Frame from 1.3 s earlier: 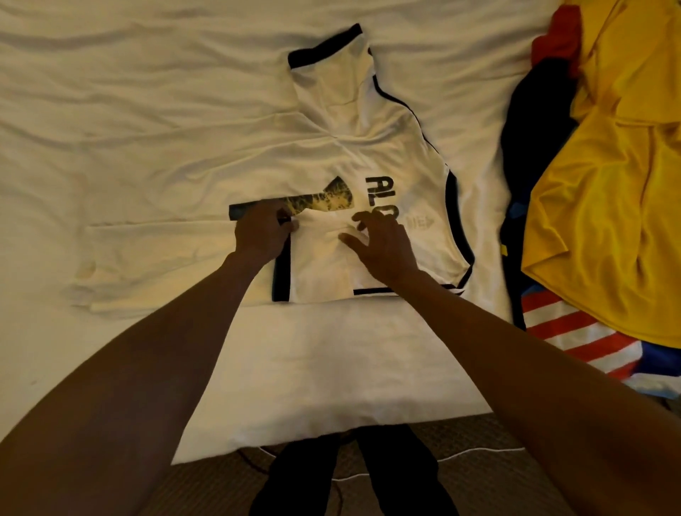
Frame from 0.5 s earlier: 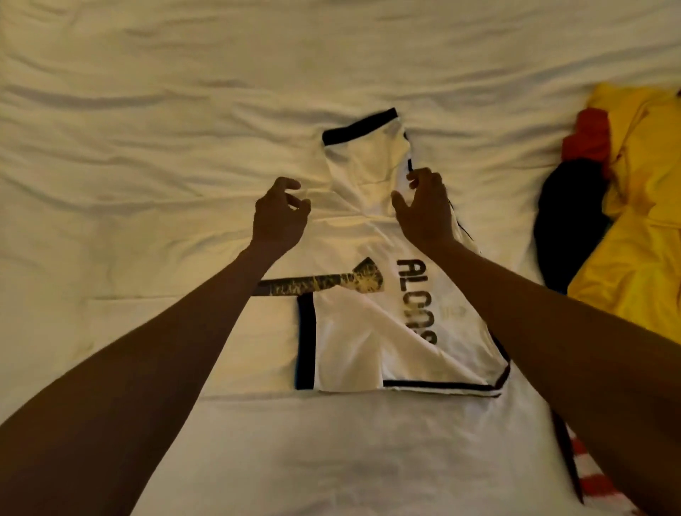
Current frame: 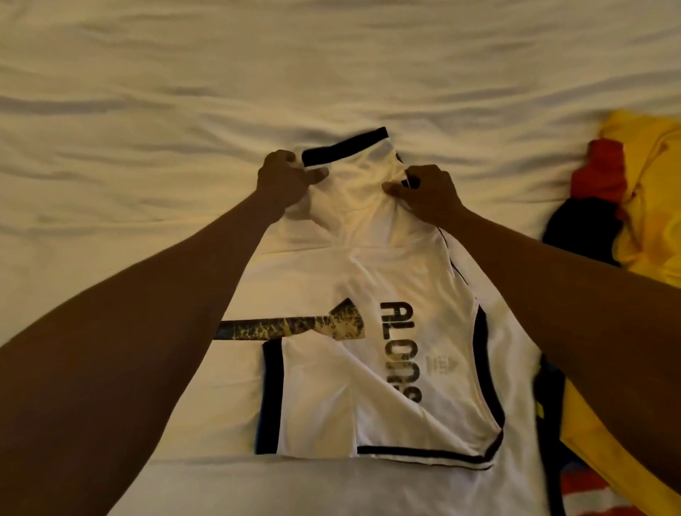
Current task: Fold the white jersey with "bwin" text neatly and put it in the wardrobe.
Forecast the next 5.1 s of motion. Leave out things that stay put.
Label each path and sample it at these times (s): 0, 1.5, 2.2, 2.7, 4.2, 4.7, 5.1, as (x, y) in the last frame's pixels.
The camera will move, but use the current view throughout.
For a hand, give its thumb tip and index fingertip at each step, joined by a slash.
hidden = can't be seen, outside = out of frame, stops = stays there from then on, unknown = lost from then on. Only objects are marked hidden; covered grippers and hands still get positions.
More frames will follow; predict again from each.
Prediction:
white bwin jersey: (293, 325) (270, 377) (258, 373) (238, 360) (244, 360) (259, 383) (261, 379)
left hand: (333, 168)/(294, 160) (322, 446)/(318, 431) (93, 294)/(85, 304) (54, 219)/(58, 231) (298, 367)/(270, 361) (345, 398)/(306, 429) (335, 412)/(288, 381)
right hand: (385, 184)/(414, 196) (400, 411)/(415, 428) (241, 328)/(254, 311) (198, 275)/(208, 271) (397, 349)/(428, 353) (434, 372)/(443, 392) (443, 372)/(458, 384)

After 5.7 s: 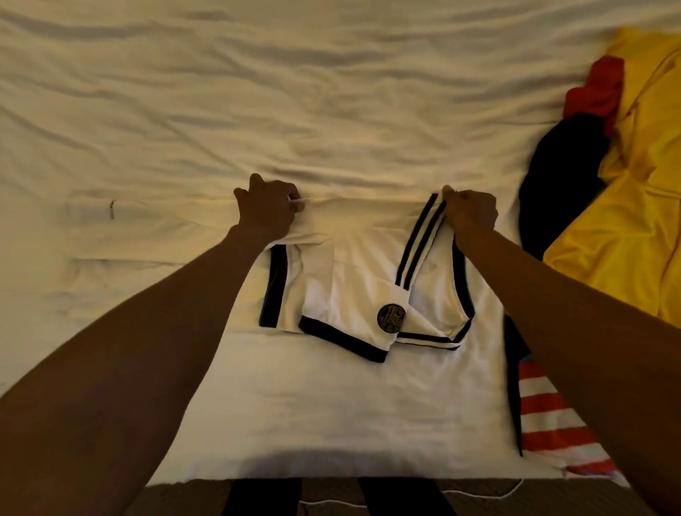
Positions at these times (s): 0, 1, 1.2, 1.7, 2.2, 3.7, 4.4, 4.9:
left hand: (288, 207)/(293, 206) (277, 233)/(269, 199) (227, 228)/(221, 200) (155, 225)/(138, 194) (200, 220)/(192, 192) (274, 217)/(279, 218) (329, 228)/(324, 204) (304, 262)/(283, 225)
right hand: (447, 187)/(447, 204) (388, 229)/(406, 194) (387, 231)/(396, 189) (238, 252)/(260, 214) (314, 243)/(323, 222) (415, 216)/(419, 212) (381, 218)/(387, 204) (371, 235)/(380, 202)

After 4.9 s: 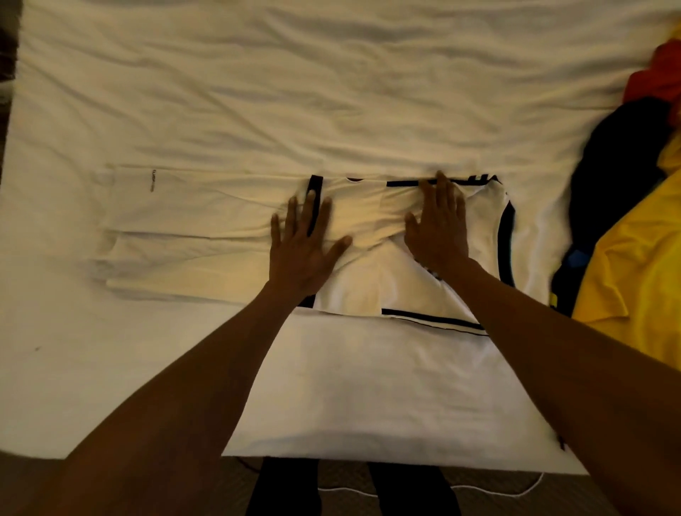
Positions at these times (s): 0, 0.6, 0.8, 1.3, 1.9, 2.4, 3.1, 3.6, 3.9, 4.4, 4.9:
white bwin jersey: (309, 243) (309, 243) (309, 243) (296, 245) (281, 247) (379, 269) (424, 258) (426, 257) (434, 254) (433, 255) (493, 274)
left hand: (345, 241)/(325, 203) (90, 226)/(69, 221) (91, 230)/(80, 242) (131, 257)/(111, 258) (84, 236)/(75, 262) (318, 259)/(319, 250) (543, 328)/(515, 288) (525, 312)/(511, 290) (530, 338)/(516, 295) (498, 310)/(493, 295) (467, 225)/(444, 203)
right hand: (414, 217)/(425, 183) (158, 195)/(156, 168) (120, 195)/(109, 152) (111, 203)/(111, 172) (109, 161)/(139, 150) (355, 159)/(379, 153) (508, 199)/(516, 192) (499, 194)/(507, 181) (506, 184)/(510, 164) (500, 193)/(491, 202) (575, 198)/(556, 206)

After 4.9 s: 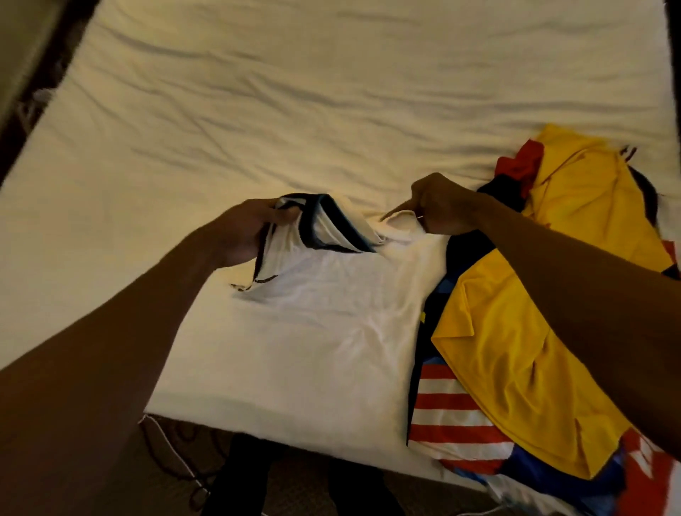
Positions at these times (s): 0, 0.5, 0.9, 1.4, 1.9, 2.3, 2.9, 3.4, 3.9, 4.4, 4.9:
white bwin jersey: (330, 261) (27, 78) hidden hidden hidden hidden hidden hidden hidden hidden hidden
left hand: (302, 216)/(312, 210) outside unknown
right hand: (407, 223)/(396, 228) outside unknown

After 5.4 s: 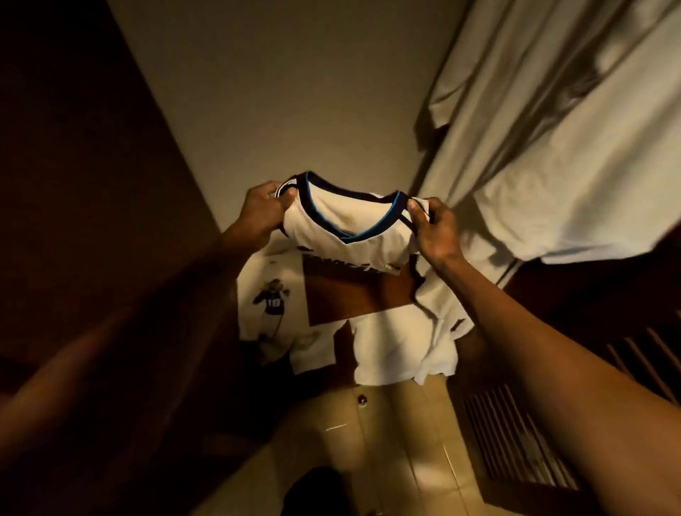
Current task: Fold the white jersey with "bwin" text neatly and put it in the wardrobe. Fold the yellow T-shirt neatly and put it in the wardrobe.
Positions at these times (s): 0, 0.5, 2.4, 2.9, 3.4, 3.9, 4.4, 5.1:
white bwin jersey: (346, 234) (279, 284) (271, 295) (271, 295) hidden hidden hidden hidden
left hand: (293, 191)/(294, 190) (242, 249)/(244, 251) (268, 313)/(260, 305) unknown
right hand: (410, 201)/(409, 213) (309, 246)/(311, 243) (295, 307)/(294, 300) unknown

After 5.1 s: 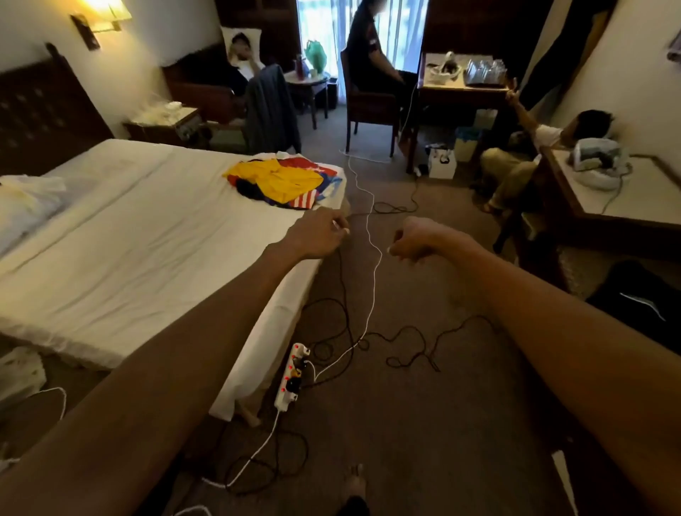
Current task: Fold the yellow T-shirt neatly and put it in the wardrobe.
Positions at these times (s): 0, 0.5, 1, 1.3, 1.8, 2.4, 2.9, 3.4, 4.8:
yellow T-shirt: (275, 178) (275, 178) (275, 178) (275, 178) (275, 178) (275, 178) (281, 192) (281, 195) (205, 87)
left hand: (348, 230)/(347, 229) (340, 126)/(337, 129) (314, 94)/(312, 97) (294, 93)/(293, 96) (259, 91)/(257, 93) (248, 126)/(247, 129) (242, 162)/(234, 165) (244, 166)/(242, 170) (160, 61)/(150, 72)
right hand: (391, 250)/(396, 249) (364, 142)/(365, 142) (345, 99)/(345, 104) (320, 99)/(321, 102) (287, 100)/(287, 102) (262, 136)/(266, 135) (252, 161)/(250, 158) (255, 163)/(253, 163) (195, 47)/(197, 53)

